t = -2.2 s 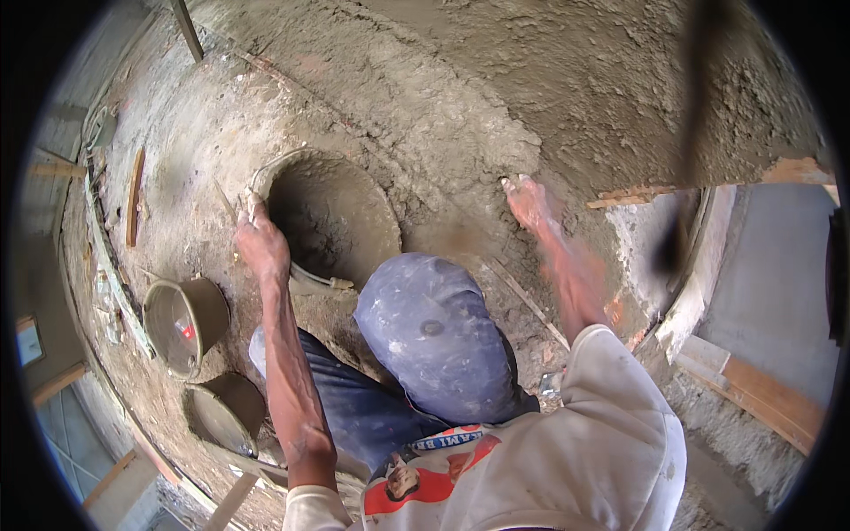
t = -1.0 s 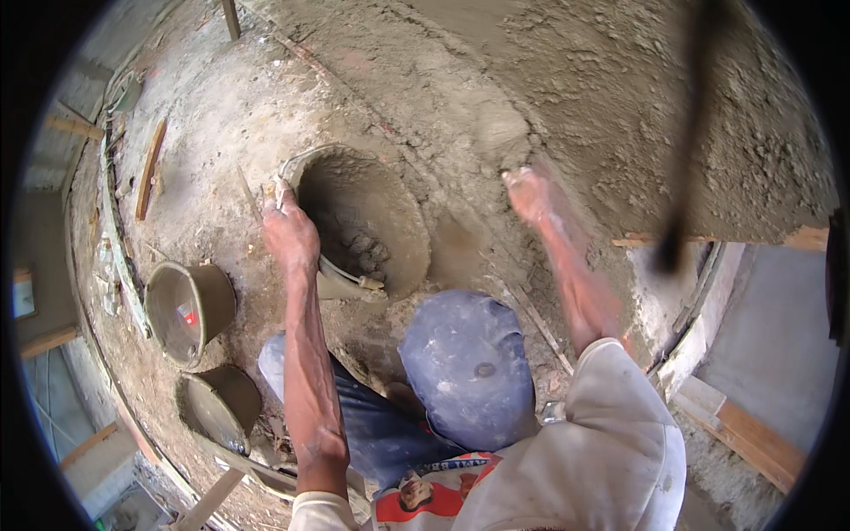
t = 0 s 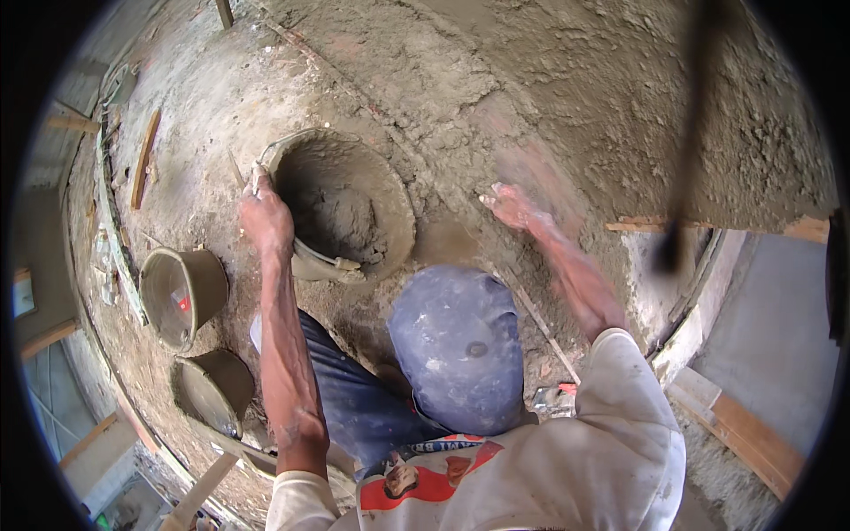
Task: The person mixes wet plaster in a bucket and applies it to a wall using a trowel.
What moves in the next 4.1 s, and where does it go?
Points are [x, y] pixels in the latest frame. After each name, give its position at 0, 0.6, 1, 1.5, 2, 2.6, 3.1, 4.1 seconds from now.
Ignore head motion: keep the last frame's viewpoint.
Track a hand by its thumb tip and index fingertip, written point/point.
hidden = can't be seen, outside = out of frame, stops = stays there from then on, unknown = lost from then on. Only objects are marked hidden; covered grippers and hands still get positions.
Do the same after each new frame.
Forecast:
pointed metal trowel: [483, 196] [422, 199] [481, 141] [458, 155] [577, 244] [486, 199] [387, 222] [404, 191]
left hand: [260, 167]/[263, 188] [263, 166]/[266, 190] [252, 179]/[259, 202] [259, 168]/[263, 190] [254, 180]/[264, 200] [263, 169]/[263, 192] [255, 175]/[261, 206] [260, 169]/[262, 190]
right hand: [487, 199]/[497, 190] [460, 245]/[471, 236] [487, 166]/[500, 166] [458, 165]/[469, 164] [572, 272]/[568, 278] [496, 201]/[503, 212] [445, 251]/[450, 246] [454, 224]/[466, 223]

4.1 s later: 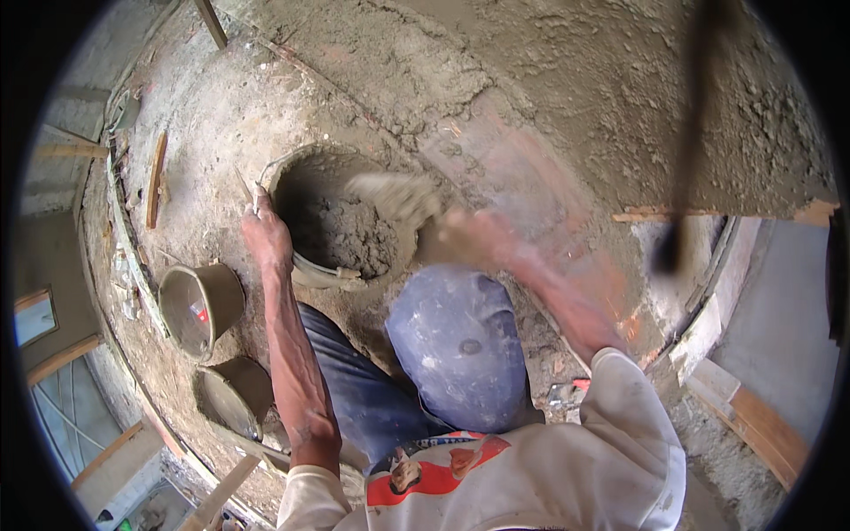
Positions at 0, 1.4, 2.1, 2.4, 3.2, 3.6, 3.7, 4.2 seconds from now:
pointed metal trowel: [402, 198] [484, 117] [426, 107] [443, 145] [511, 256] [500, 256] [490, 241] [445, 180]
left hand: [261, 189]/[266, 208] [250, 209]/[263, 222] [275, 177]/[290, 192] [258, 193]/[272, 209] [261, 188]/[271, 198] [252, 197]/[268, 204] [249, 201]/[265, 211] [243, 210]/[257, 216]
right hand: [454, 226]/[467, 225] [486, 143]/[487, 153] [468, 112]/[467, 104] [455, 167]/[460, 154] [542, 268]/[556, 260] [529, 257]/[544, 247] [522, 244]/[535, 237] [469, 183]/[486, 192]

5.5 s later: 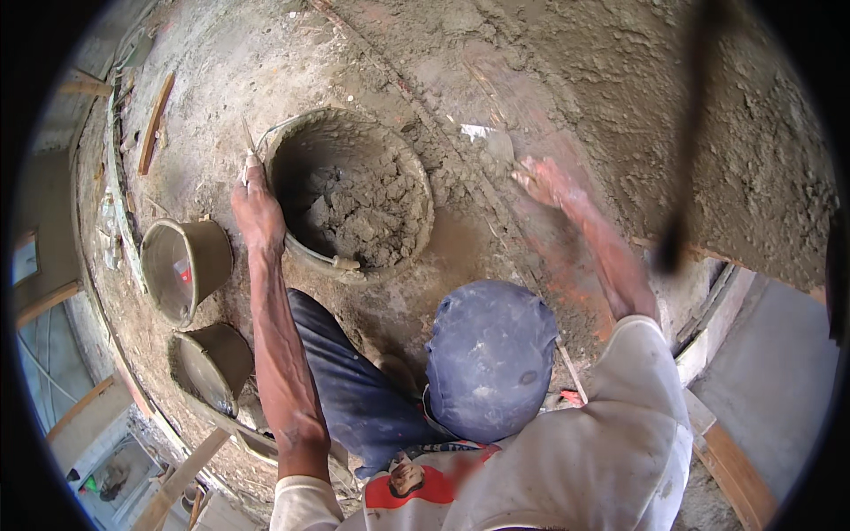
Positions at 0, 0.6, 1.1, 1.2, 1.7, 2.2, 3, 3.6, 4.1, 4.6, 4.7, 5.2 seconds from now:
pointed metal trowel: [494, 146] [384, 214] [528, 197] [510, 183] [441, 114] [477, 36] [392, 94] [524, 233] [509, 259] [485, 245] [473, 241] [447, 233]
large plaster bucket with wire handle: [349, 194] [351, 194] [334, 206] [334, 203] [330, 204] [334, 195] [305, 220] [277, 240] stops
plastic cup with red label: [182, 272] [182, 272] [182, 272] [182, 272] [182, 272] [182, 272] [182, 272] [182, 272] [183, 259] [144, 277] [146, 303] [243, 308]
left hand: [250, 161]/[265, 175] [261, 157]/[267, 173] [244, 176]/[258, 182] [247, 174]/[261, 182] [244, 180]/[257, 187] [241, 179]/[259, 180] [225, 198]/[237, 201] [175, 273]/[161, 258] [178, 252]/[180, 250] [147, 282]/[144, 272] [147, 299]/[146, 281] [252, 311]/[251, 304]
right hand: [517, 176]/[518, 164] [454, 238]/[438, 217] [537, 228]/[549, 221] [529, 216]/[538, 206] [481, 161]/[487, 146] [473, 47]/[483, 46] [456, 158]/[459, 125] [535, 285]/[540, 279] [547, 374]/[551, 370] [537, 343]/[542, 338] [516, 322]/[521, 317] [462, 285]/[465, 277]

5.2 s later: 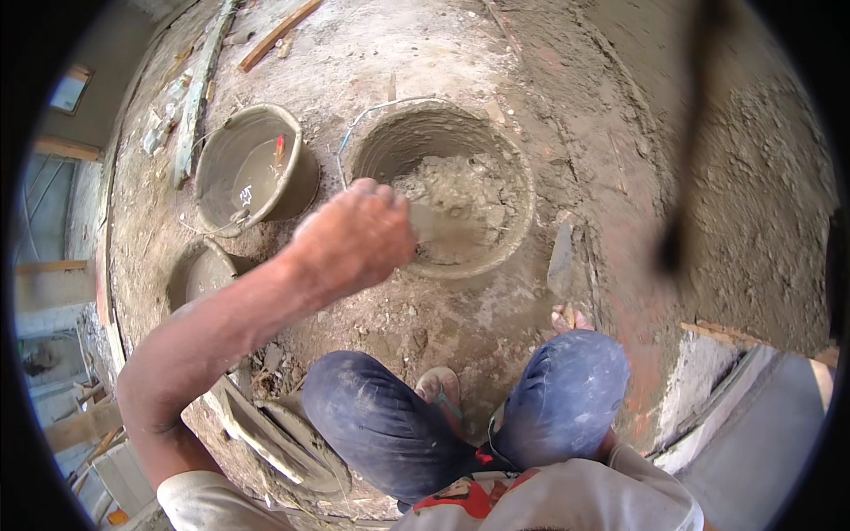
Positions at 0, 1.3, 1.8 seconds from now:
pointed metal trowel: [562, 265] [483, 204] [469, 222]
plastic cup with red label: [414, 220] [232, 203] [232, 203]
left hand: [377, 242]/[375, 234] [355, 330]/[351, 290] [223, 370]/[204, 367]
right hand: [552, 319]/[555, 313] [498, 204]/[502, 186] [582, 381]/[548, 343]

